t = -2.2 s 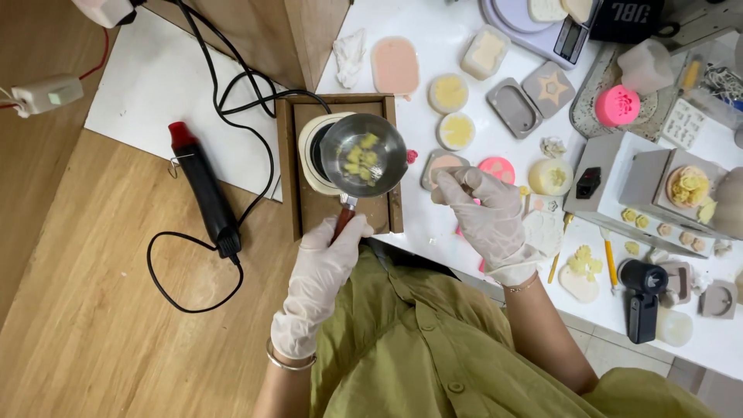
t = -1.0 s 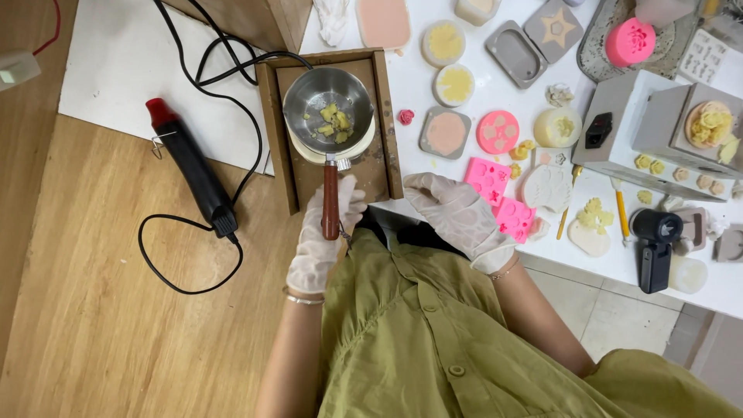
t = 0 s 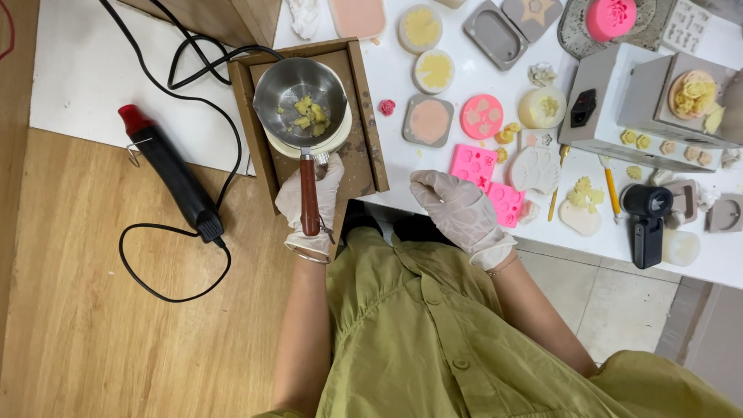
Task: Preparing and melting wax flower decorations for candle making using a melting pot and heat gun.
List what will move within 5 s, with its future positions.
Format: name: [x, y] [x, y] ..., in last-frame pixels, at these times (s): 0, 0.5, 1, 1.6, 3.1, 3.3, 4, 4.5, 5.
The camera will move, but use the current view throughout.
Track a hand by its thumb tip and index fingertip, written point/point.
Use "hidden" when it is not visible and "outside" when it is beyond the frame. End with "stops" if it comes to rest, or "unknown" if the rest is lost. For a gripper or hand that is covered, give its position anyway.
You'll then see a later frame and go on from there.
yellow-handled spatula tool with white blade: [612, 189] [612, 189] [627, 192] [605, 183] [308, 210] [321, 202] [313, 204] [301, 197] [315, 192]
left hand: [337, 155]/[329, 173] [334, 175]/[316, 190] [361, 209]/[361, 227] [431, 234]/[425, 239] [279, 180]/[299, 170] [273, 179]/[305, 168] [277, 174]/[292, 173] [270, 170]/[281, 169] [264, 157]/[284, 173]
right hand: [415, 190]/[415, 180] [457, 200]/[459, 188] [631, 212]/[639, 209] [608, 186]/[607, 188] [309, 222]/[306, 187] [321, 216]/[315, 207] [318, 219]/[311, 208] [301, 219]/[299, 199] [315, 206]/[312, 194]

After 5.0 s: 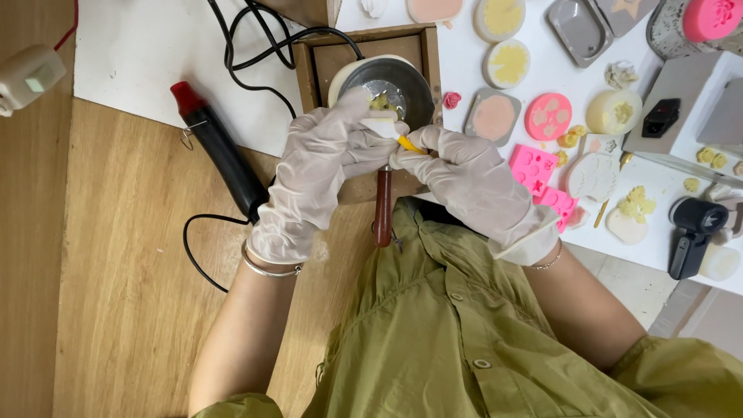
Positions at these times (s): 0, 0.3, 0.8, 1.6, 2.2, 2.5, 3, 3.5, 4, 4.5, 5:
small steel melting pot with wooden handle: [387, 100] [387, 100] [387, 100] [387, 100] [387, 100] [387, 100] [387, 100] [389, 95] [387, 91] [378, 88] [380, 89]
yellow-handled spatula tool with white blade: [410, 145] [415, 146] [417, 149] [411, 145] [425, 135] [421, 138] [430, 113] [448, 101] [492, 92] [536, 97] [595, 154]
left hand: [363, 103]/[374, 123] [376, 114]/[384, 125] [383, 124]/[383, 130] [391, 115]/[374, 137] [383, 104]/[385, 140] [372, 98]/[377, 136] [374, 178]/[359, 174] [389, 175]/[395, 185] [386, 172]/[390, 193] [384, 165]/[389, 190] [376, 162]/[377, 166]
right hand: [406, 160]/[398, 148] [410, 163]/[402, 149] [421, 170]/[419, 144] [416, 162]/[418, 142] [421, 152]/[420, 115] [422, 150]/[424, 113] [443, 127]/[431, 88] [459, 120]/[454, 88] [502, 109]/[505, 74] [541, 110]/[548, 76] [599, 177]/[616, 167]

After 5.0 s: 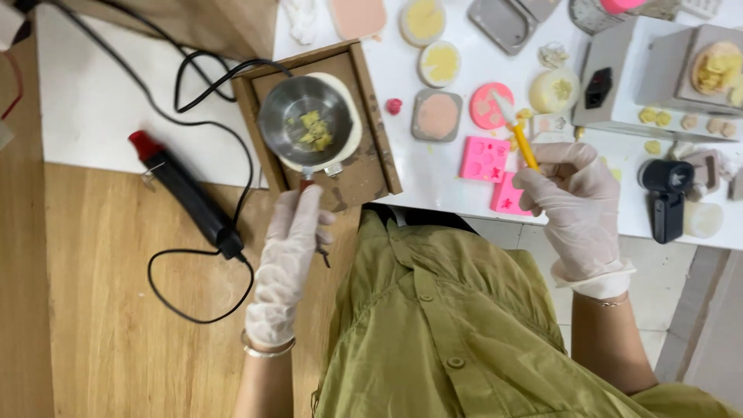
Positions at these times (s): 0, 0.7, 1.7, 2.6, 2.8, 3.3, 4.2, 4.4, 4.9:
small steel melting pot with wooden handle: [305, 124] [350, 139] [350, 139] [350, 139] [350, 139] [350, 139] [295, 140] [290, 135] [295, 133]
yellow-handled spatula tool with white blade: [524, 146] [639, 202] [619, 184] stops
long gold stirring spoon: [570, 162] [570, 162] [556, 143] [622, 169] [578, 161] [578, 161] [340, 138] [326, 161] [317, 129]
left hand: [315, 193]/[321, 196] [520, 245]/[455, 215] [568, 275]/[557, 253] [517, 261]/[513, 241] [462, 246]/[460, 221] [400, 253]/[397, 236] [292, 212]/[318, 218] [304, 210]/[321, 222] [310, 210]/[311, 208]
right hand: [525, 170]/[539, 157] [653, 214]/[655, 210] [553, 154]/[550, 153] [603, 158]/[591, 178] [605, 176]/[597, 181] [541, 176]/[544, 163] [361, 153]/[348, 138] [357, 170]/[345, 162] [364, 144]/[366, 141]

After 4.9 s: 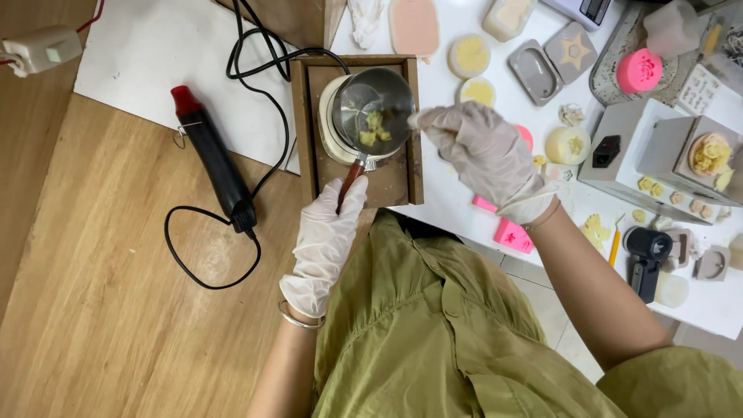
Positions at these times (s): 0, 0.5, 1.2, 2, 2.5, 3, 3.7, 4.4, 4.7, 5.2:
long gold stirring spoon: [395, 114] [406, 109] [409, 112] [402, 139] [406, 134] [412, 119] [400, 146] [407, 131] [400, 142] [401, 142]
right hand: [434, 136]/[435, 134] [432, 139]/[423, 122] [437, 136]/[429, 117] [425, 160]/[413, 148] [433, 157]/[424, 147] [432, 149]/[423, 127] [427, 171]/[414, 155] [420, 159]/[407, 147] [416, 172]/[407, 155] [419, 167]/[411, 152]

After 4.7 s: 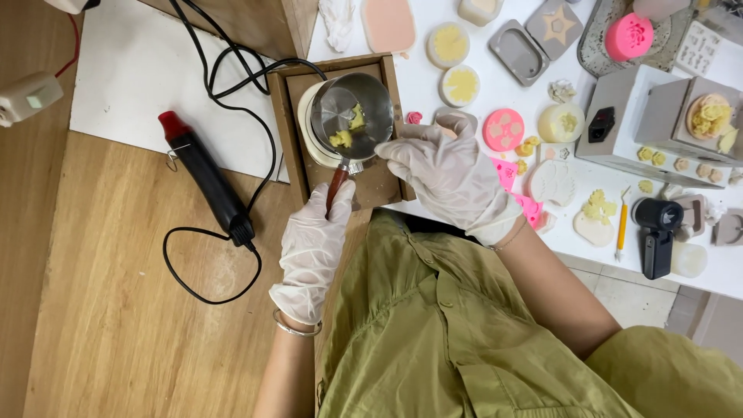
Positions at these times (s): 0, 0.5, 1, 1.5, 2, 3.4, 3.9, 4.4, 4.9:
long gold stirring spoon: [371, 143] [372, 143] [376, 146] [373, 150] [378, 148] [380, 152] [378, 139] [376, 137] [387, 132]
right hand: [392, 172]/[380, 156] [394, 166]/[383, 153] [401, 169]/[391, 155] [396, 175]/[391, 161] [401, 172]/[393, 155] [398, 174]/[386, 167] [400, 167]/[390, 146] [400, 167]/[386, 142] [410, 160]/[399, 138]

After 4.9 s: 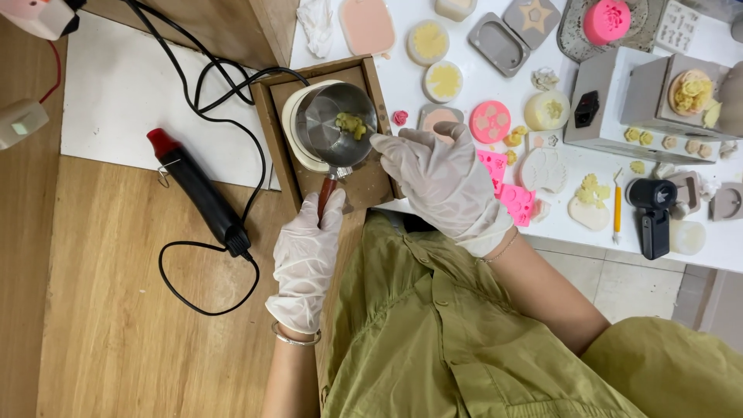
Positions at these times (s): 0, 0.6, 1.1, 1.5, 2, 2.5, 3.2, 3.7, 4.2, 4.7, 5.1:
small steel melting pot with wooden handle: [337, 127] [336, 125] [324, 118] [337, 115] stops
long gold stirring spoon: [368, 135] [370, 130] [362, 132] [357, 131] [357, 131] [357, 131] [357, 131] [357, 131] [375, 133] [394, 126] [388, 137]
black heat gun with red nozzle: [199, 192] [199, 192] [199, 192] [199, 192] [180, 193] [204, 201] [192, 328] [328, 380] [213, 397] [302, 176] [305, 169]
left hand: [340, 199]/[321, 202] [339, 200]/[324, 206] [325, 188]/[341, 202] [227, 235]/[232, 228] [200, 213]/[179, 189] [191, 195]/[209, 167] [189, 289]/[173, 285] [340, 327]/[312, 333] [290, 289]/[102, 372] [360, 144]/[283, 149] [367, 139]/[313, 144]
right hand: [393, 162]/[380, 140] [395, 157]/[385, 140] [383, 144]/[383, 113] [425, 129]/[411, 130] [334, 169]/[326, 177] [338, 175]/[344, 182] [422, 228]/[416, 215] [347, 372]/[316, 357] [399, 153]/[407, 113] [427, 126]/[430, 121] [406, 131]/[411, 132]

